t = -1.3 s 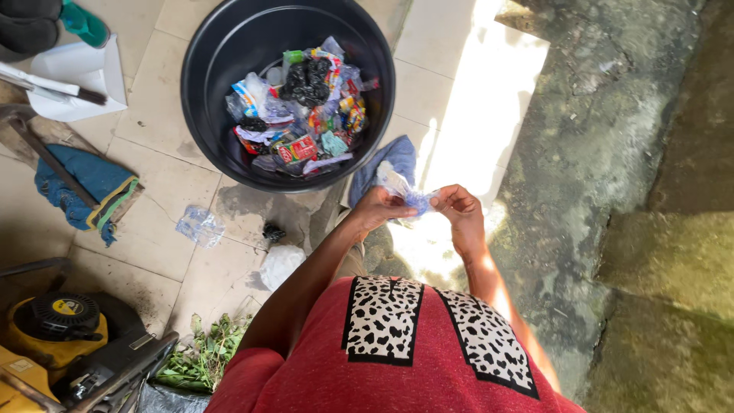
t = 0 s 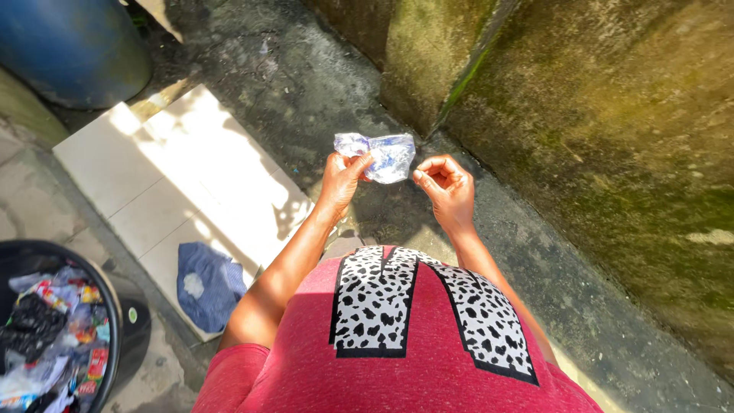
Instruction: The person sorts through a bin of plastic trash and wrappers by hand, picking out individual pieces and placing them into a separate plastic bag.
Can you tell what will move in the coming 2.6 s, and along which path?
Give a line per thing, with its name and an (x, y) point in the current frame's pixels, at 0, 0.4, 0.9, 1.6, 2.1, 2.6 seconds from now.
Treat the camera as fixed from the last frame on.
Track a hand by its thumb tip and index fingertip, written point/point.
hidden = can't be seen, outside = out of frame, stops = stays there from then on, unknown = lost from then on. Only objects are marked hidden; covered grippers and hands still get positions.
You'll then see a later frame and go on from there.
clear and blue plastic sachet: (378, 156) (396, 61) outside outside outside outside
left hand: (372, 155)/(375, 155) (396, 57)/(394, 58) outside outside outside outside
right hand: (416, 174)/(422, 171) (420, 83)/(428, 79) (431, 9)/(436, 6) outside outside outside

